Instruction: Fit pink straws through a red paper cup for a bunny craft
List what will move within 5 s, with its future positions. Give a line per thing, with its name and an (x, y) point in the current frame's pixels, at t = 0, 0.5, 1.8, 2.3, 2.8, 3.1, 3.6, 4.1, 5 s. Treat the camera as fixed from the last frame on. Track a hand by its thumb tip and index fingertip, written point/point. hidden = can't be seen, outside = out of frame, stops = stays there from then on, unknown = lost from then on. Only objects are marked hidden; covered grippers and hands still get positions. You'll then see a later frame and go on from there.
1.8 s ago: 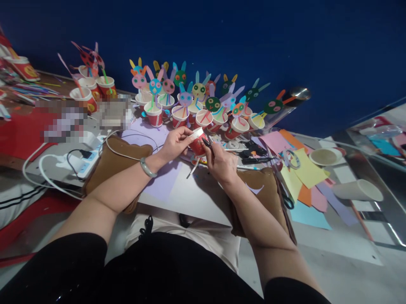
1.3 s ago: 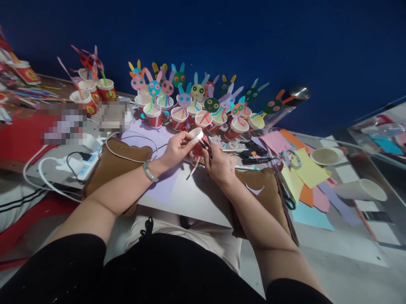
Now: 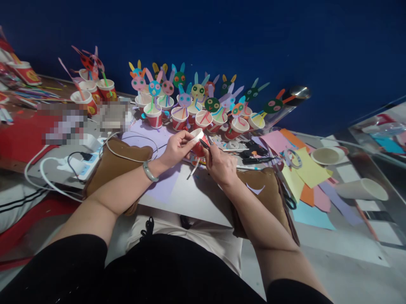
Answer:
red paper cup: (199, 142) (199, 144) (202, 149) (202, 153) (202, 155) (198, 155) (198, 158) stops
small dark snips: (206, 144) (206, 145) (219, 138) (219, 139) (221, 139) (211, 147) (219, 143) (221, 143) (214, 148)
left hand: (200, 140)/(193, 142) (200, 139)/(194, 140) (201, 138)/(191, 145) (196, 128)/(193, 147) (200, 138)/(193, 149) (204, 151)/(194, 151) (198, 137)/(191, 146) (199, 140)/(192, 146) (201, 157)/(195, 152)
right hand: (204, 149)/(209, 154) (204, 149)/(210, 153) (212, 139)/(212, 148) (212, 141)/(213, 149) (212, 139)/(213, 150) (200, 149)/(202, 154) (211, 145)/(211, 152) (211, 144)/(213, 152) (201, 146)/(207, 153)

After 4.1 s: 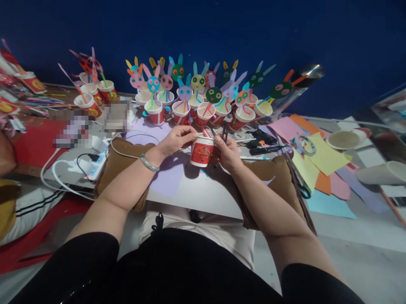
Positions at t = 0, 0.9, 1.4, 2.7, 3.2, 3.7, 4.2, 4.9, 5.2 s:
red paper cup: (202, 150) (201, 153) (201, 153) (206, 137) (201, 152) (200, 153) (198, 155) (194, 146) (198, 137)
small dark snips: (225, 134) (218, 140) (219, 140) (217, 146) (218, 141) (220, 138) (216, 136) (215, 136) (209, 143)
left hand: (201, 133)/(195, 140) (205, 150)/(199, 146) (204, 149)/(200, 148) (202, 143)/(203, 140) (204, 148)/(198, 148) (202, 147)/(202, 145) (204, 148)/(198, 148) (198, 138)/(192, 138) (198, 134)/(195, 134)
right hand: (214, 136)/(217, 145) (205, 139)/(211, 147) (206, 139)/(211, 146) (208, 146)/(210, 145) (205, 143)/(210, 146) (207, 143)/(210, 142) (206, 140)/(210, 147) (210, 138)/(214, 145) (210, 136)/(207, 152)

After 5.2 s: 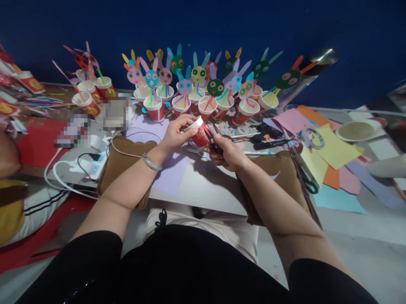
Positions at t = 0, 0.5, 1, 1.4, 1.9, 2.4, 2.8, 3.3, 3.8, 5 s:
red paper cup: (200, 133) (208, 123) (211, 124) (210, 123) (208, 122) (208, 122) (207, 123) (206, 124) (205, 123) (203, 129)
right hand: (212, 132)/(210, 149) (208, 134)/(206, 146) (209, 134)/(206, 147) (209, 133)/(207, 146) (209, 132)/(207, 146) (208, 131)/(209, 145) (208, 131)/(210, 145) (208, 131)/(210, 145) (208, 132)/(210, 145) (208, 139)/(212, 140)

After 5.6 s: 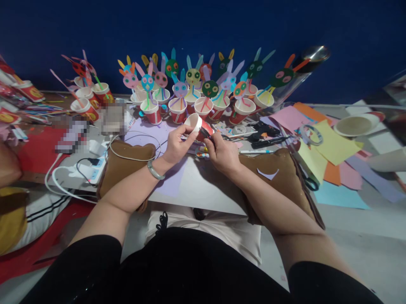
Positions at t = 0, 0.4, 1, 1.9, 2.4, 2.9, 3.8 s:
red paper cup: (199, 127) (198, 127) (198, 130) (197, 138) (199, 141) (197, 148) (198, 150)
small dark snips: (207, 136) (206, 136) (208, 134) (209, 136) (276, 119) (222, 137) (243, 152)
left hand: (199, 131)/(196, 135) (200, 132)/(196, 137) (201, 131)/(198, 136) (200, 131)/(196, 135) (196, 133)/(194, 136) (197, 137)/(195, 139) (198, 140)/(197, 141)
right hand: (205, 140)/(208, 139) (205, 140)/(209, 139) (207, 139)/(212, 141) (207, 140)/(212, 138) (292, 90)/(270, 116) (217, 138)/(222, 135) (242, 156)/(247, 157)

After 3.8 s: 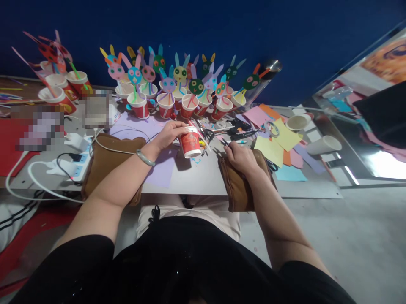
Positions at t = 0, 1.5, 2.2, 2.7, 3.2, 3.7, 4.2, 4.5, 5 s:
red paper cup: (190, 141) (187, 133) (187, 135) (187, 137) (186, 139) (185, 144) (182, 148) (182, 147) (189, 144)
small dark snips: (225, 144) (198, 128) (197, 130) (195, 131) (195, 133) (195, 135) (194, 136) (194, 135) (204, 125)
left hand: (190, 131)/(188, 133) (186, 123)/(184, 126) (187, 125)/(185, 128) (187, 126)/(184, 129) (187, 128)/(183, 130) (187, 131)/(184, 133) (186, 134)/(180, 135) (186, 134)/(181, 136) (190, 134)/(187, 136)
right hand: (225, 147)/(228, 148) (196, 132)/(195, 130) (195, 132)/(196, 132) (196, 133)/(197, 135) (196, 135)/(197, 136) (196, 137)/(198, 139) (195, 140)/(200, 143) (195, 140)/(201, 144) (202, 128)/(201, 129)

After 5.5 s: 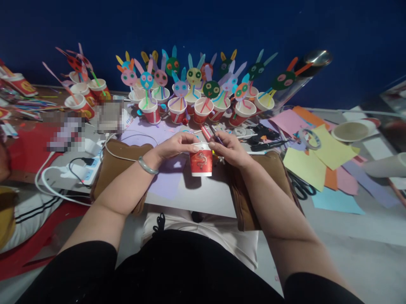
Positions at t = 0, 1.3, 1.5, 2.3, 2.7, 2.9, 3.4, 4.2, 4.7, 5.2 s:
red paper cup: (201, 160) (200, 143) (200, 142) (201, 143) (201, 143) (201, 142) (201, 142) (204, 149) stops
small dark snips: (216, 137) (205, 139) (205, 138) (206, 139) (205, 138) (205, 138) (206, 139) (216, 140) (208, 142) hidden
left hand: (203, 150)/(200, 150) (198, 136)/(196, 136) (199, 136)/(196, 137) (201, 137)/(196, 139) (201, 137)/(195, 140) (201, 137)/(195, 139) (201, 136)/(195, 139) (204, 144)/(198, 144) (206, 146)/(199, 146) (202, 143)/(199, 142)
right hand: (207, 144)/(214, 146) (203, 141)/(207, 144) (204, 141)/(207, 143) (204, 141)/(207, 144) (204, 141)/(205, 143) (204, 140)/(205, 143) (204, 140)/(205, 144) (204, 144)/(206, 140) (205, 146)/(202, 141) unknown

